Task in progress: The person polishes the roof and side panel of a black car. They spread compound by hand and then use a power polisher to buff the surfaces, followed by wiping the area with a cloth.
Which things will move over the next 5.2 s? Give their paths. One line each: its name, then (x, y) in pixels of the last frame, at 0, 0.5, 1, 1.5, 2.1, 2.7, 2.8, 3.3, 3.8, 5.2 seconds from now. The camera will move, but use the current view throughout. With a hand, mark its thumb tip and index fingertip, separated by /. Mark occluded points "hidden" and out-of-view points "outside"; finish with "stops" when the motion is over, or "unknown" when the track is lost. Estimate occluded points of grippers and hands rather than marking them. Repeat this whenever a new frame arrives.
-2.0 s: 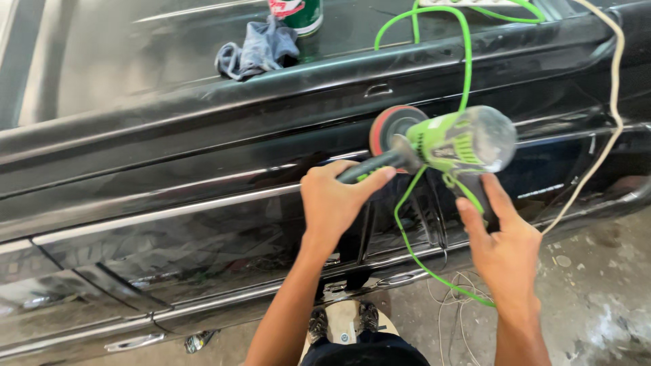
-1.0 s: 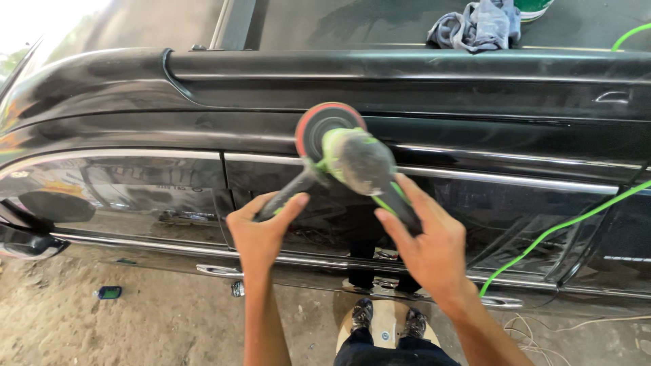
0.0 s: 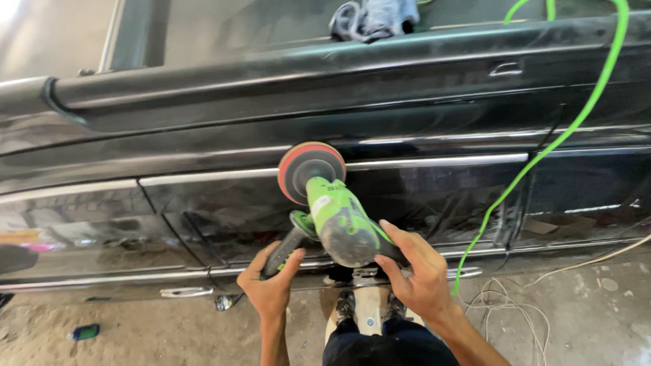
green power polisher: (333, 208) (463, 203) (364, 200) (246, 200) (357, 200) (466, 195) (481, 195) (545, 188) (460, 192) (426, 196)
left hand: (298, 250)/(282, 241) (413, 234)/(395, 225) (317, 236)/(302, 225) (218, 244)/(206, 239) (311, 237)/(295, 228) (418, 228)/(401, 219) (430, 226)/(411, 217) (491, 211)/(466, 200) (407, 218)/(389, 207) (375, 234)/(356, 227)
right hand: (376, 256)/(385, 224) (485, 251)/(494, 234) (389, 247)/(398, 226) (281, 244)/(285, 211) (385, 247)/(394, 225) (482, 245)/(490, 230) (495, 244)/(504, 229) (542, 236)/(548, 225) (468, 243)/(476, 234) (452, 243)/(462, 224)

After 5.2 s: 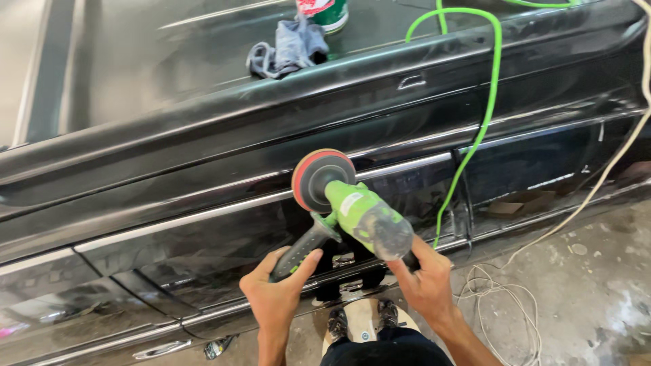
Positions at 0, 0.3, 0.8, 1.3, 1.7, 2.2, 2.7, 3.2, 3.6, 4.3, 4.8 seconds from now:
green power polisher: (356, 207) (422, 197) (436, 187) (295, 216) (191, 246) (135, 234) (250, 186) (372, 159) (463, 137) (326, 165) (177, 206)
left hand: (314, 253)/(297, 248) (379, 234)/(361, 228) (389, 220)/(367, 212) (254, 263)/(240, 258) (167, 292)/(159, 292) (116, 290)/(114, 300) (214, 242)/(204, 249) (323, 209)/(302, 218) (411, 176)/(385, 179) (280, 216)/(268, 223) (151, 264)/(149, 280)
right hand: (387, 248)/(394, 228) (445, 239)/(449, 226) (451, 234)/(459, 221) (324, 260)/(332, 230) (226, 288)/(233, 252) (178, 278)/(182, 236) (299, 237)/(305, 198) (417, 210)/(423, 183) (496, 189)/(503, 169) (366, 212)/(377, 185) (220, 250)/(230, 217)

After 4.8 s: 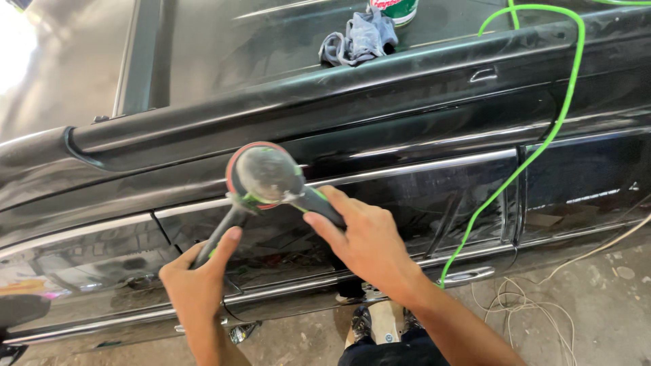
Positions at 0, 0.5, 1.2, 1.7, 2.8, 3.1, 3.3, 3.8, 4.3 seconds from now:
green power polisher: (264, 177) (361, 158) (552, 124) (564, 125) (228, 191) (289, 212) (305, 214) (214, 233) (216, 237)
left hand: (233, 230)/(225, 246) (317, 211)/(303, 224) (495, 165)/(464, 179) (509, 160)/(472, 180) (210, 245)/(206, 265) (263, 260)/(254, 262) (276, 257)/(265, 258) (204, 277)/(198, 279) (209, 279)/(204, 283)
right hand: (309, 217)/(317, 188) (407, 201)/(412, 173) (587, 177)/(588, 162) (590, 173)/(591, 162) (271, 222)/(276, 194) (330, 249)/(333, 217) (341, 250)/(344, 218) (258, 262)/(265, 227) (259, 265)/(265, 231)

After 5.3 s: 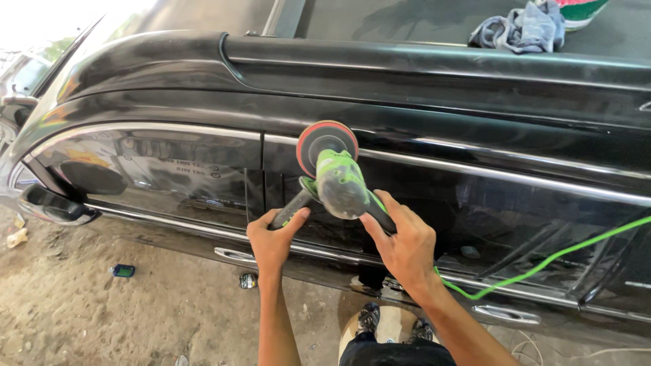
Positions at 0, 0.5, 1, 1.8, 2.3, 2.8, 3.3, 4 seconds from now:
green power polisher: (337, 175) (360, 182) (525, 215) (625, 238) (410, 193) (526, 216) outside (459, 200)
left hand: (302, 210)/(291, 218) (326, 216)/(312, 221) (469, 241)/(445, 236) (572, 247)/(529, 238) (364, 223)/(346, 223) (472, 243)/(443, 239) (650, 266)/(599, 258) (406, 223)/(383, 225)
right hand: (361, 215)/(376, 190) (393, 222)/(409, 196) (548, 268)/(570, 247) (607, 287)/(615, 285) (444, 236)/(459, 214) (551, 270)/(565, 250) outside (483, 248)/(493, 225)

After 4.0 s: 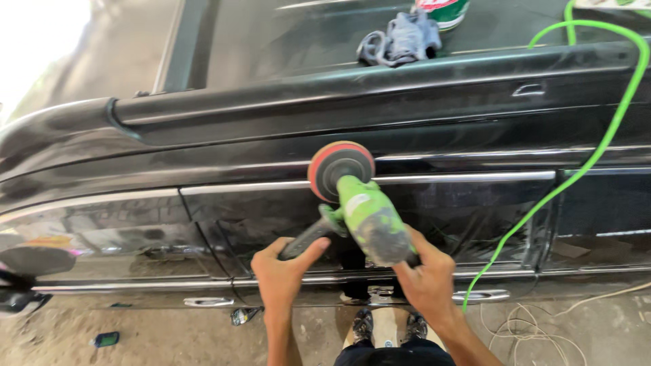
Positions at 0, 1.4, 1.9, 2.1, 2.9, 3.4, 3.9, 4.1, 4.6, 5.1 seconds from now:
green power polisher: (364, 208) (536, 168) (624, 179) (587, 178) (349, 161) (307, 175) (505, 169) (569, 170) (536, 175) (633, 167)
left hand: (322, 241)/(305, 247) (469, 206)/(449, 202) (557, 204)/(523, 202) (522, 203)/(491, 201) (307, 215)/(302, 222) (275, 230)/(274, 244) (444, 210)/(422, 221) (504, 204)/(470, 215) (481, 207)/(454, 214) (563, 193)/(517, 202)
right hand: (392, 249)/(396, 226) (567, 213)/(568, 212) (634, 223)/(626, 247) (596, 222)/(591, 239) (379, 195)/(392, 181) (337, 205)/(350, 188) (537, 212)/(541, 214) (595, 214)/(587, 235) (557, 220)/(553, 225) (649, 211)/(631, 226)

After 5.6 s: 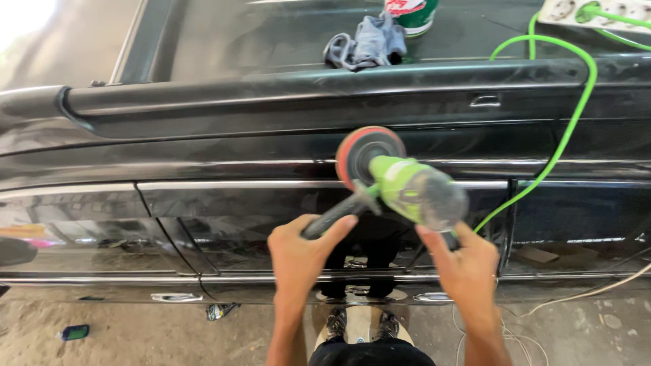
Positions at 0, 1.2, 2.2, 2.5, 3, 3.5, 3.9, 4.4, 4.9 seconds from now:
green power polisher: (404, 187) (393, 209) (166, 208) (244, 228) (475, 189) outside outside outside outside
left hand: (348, 221)/(331, 225) (339, 237)/(324, 234) (161, 246)/(160, 247) (226, 255)/(210, 245) (396, 180)/(384, 140) outside outside (559, 10)/outside (558, 12)/outside
right hand: (423, 227)/(431, 223) (412, 249)/(422, 238) (198, 245)/(202, 211) (267, 260)/(267, 224) (493, 175)/(467, 168) outside outside outside (562, 11)/outside

